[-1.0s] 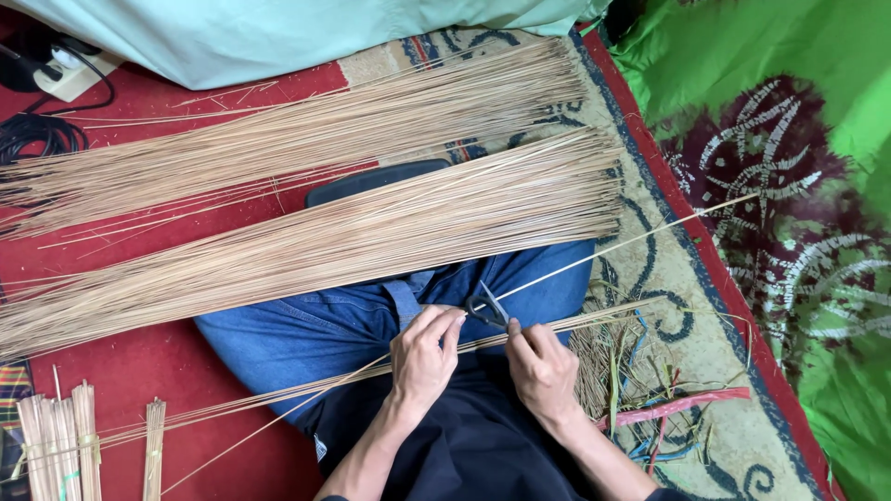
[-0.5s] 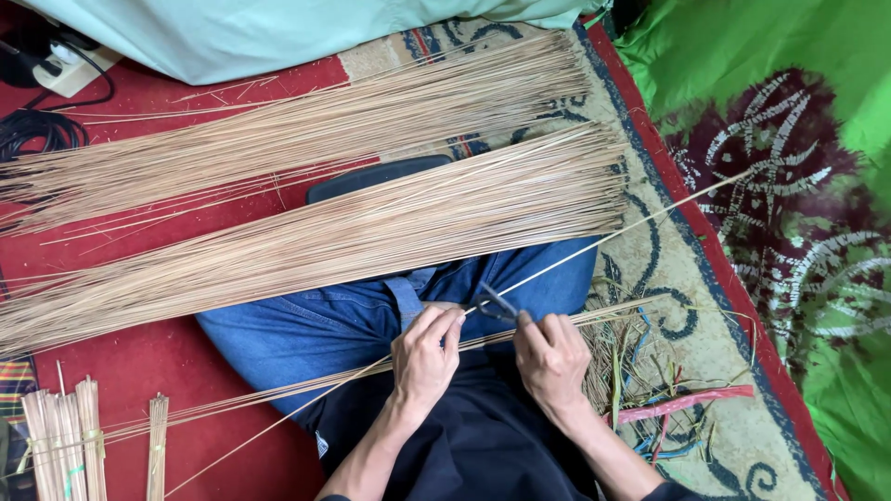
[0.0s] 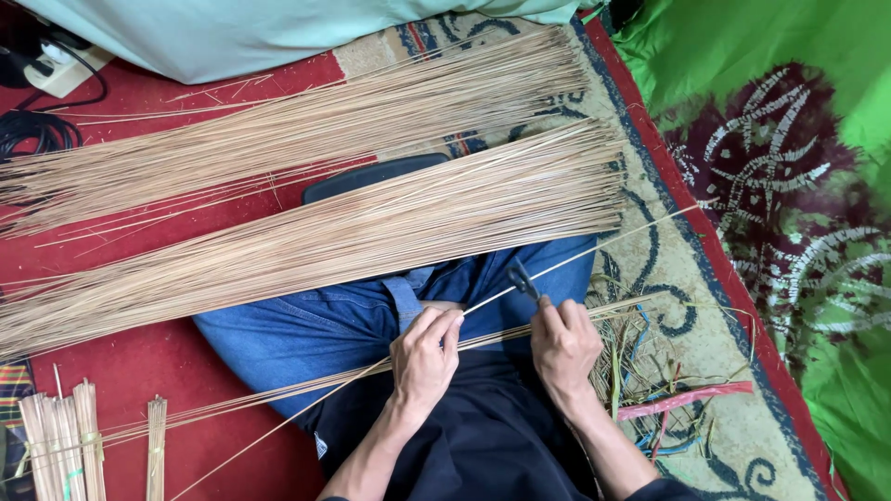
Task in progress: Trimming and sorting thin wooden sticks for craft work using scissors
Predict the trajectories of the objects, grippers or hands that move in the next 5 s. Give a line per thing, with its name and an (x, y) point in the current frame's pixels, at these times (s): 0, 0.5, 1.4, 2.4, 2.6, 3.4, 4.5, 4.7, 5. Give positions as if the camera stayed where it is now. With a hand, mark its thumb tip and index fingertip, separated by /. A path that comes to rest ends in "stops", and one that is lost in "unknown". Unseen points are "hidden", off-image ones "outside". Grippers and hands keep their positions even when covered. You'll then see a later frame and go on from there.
black-handled scissors: (525, 283) (505, 296) (584, 279) (581, 297) (582, 301) (590, 304) (566, 320) (537, 333) (520, 345)
single long thin wooden stick: (459, 315) (465, 316) (467, 314) (467, 326) (467, 327) (470, 341) stops
left hand: (458, 317)/(462, 314) (467, 314)/(469, 313) (464, 317)/(467, 312) (436, 337)/(443, 337) (442, 339)/(446, 340) (469, 343)/(472, 341) stops
right hand: (544, 302)/(546, 306) (528, 321)/(524, 316) (574, 293)/(578, 294) (583, 287)/(586, 287) (582, 293)/(583, 291) (592, 326)/(593, 328) (570, 351)/(569, 351) (540, 362)/(543, 361) (524, 374)/(526, 373)

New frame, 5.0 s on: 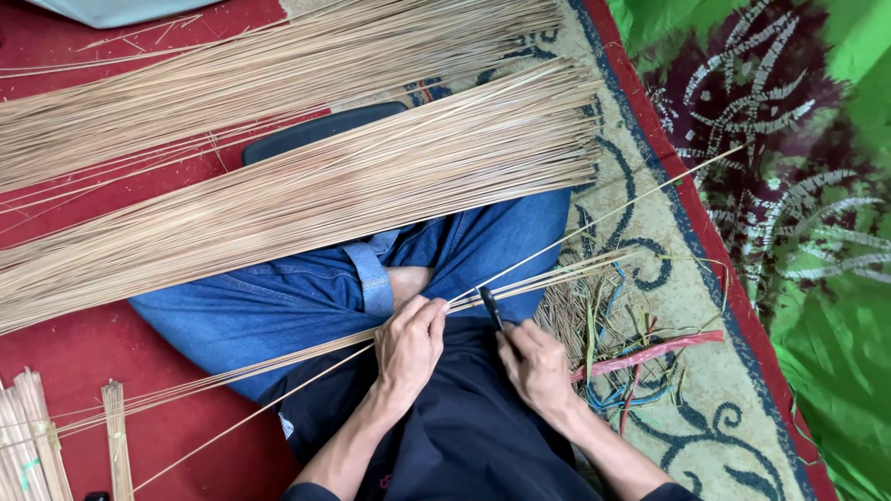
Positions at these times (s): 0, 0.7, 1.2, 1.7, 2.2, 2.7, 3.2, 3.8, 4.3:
black-handled scissors: (491, 308) (504, 291) (490, 291) (489, 291) (493, 292) (615, 296) (568, 291) stops
single long thin wooden stick: (443, 305) (438, 305) (436, 305) (434, 303) (434, 303) (421, 299) (428, 285) (420, 300) (428, 292)
left hand: (444, 306)/(446, 304) (443, 305)/(445, 304) (437, 304)/(439, 305) (440, 303)/(442, 304) (438, 303)/(438, 302) (418, 301)/(417, 301) (412, 298)/(416, 294) (418, 315)/(412, 303) (396, 307)/(394, 305)
right hand: (498, 337)/(500, 336) (512, 318)/(512, 314) (503, 317)/(504, 315) (512, 318)/(513, 315) (513, 316)/(513, 312) (618, 291)/(616, 300) (511, 331)/(510, 303) (507, 339)/(510, 326) (428, 378)/(410, 340)

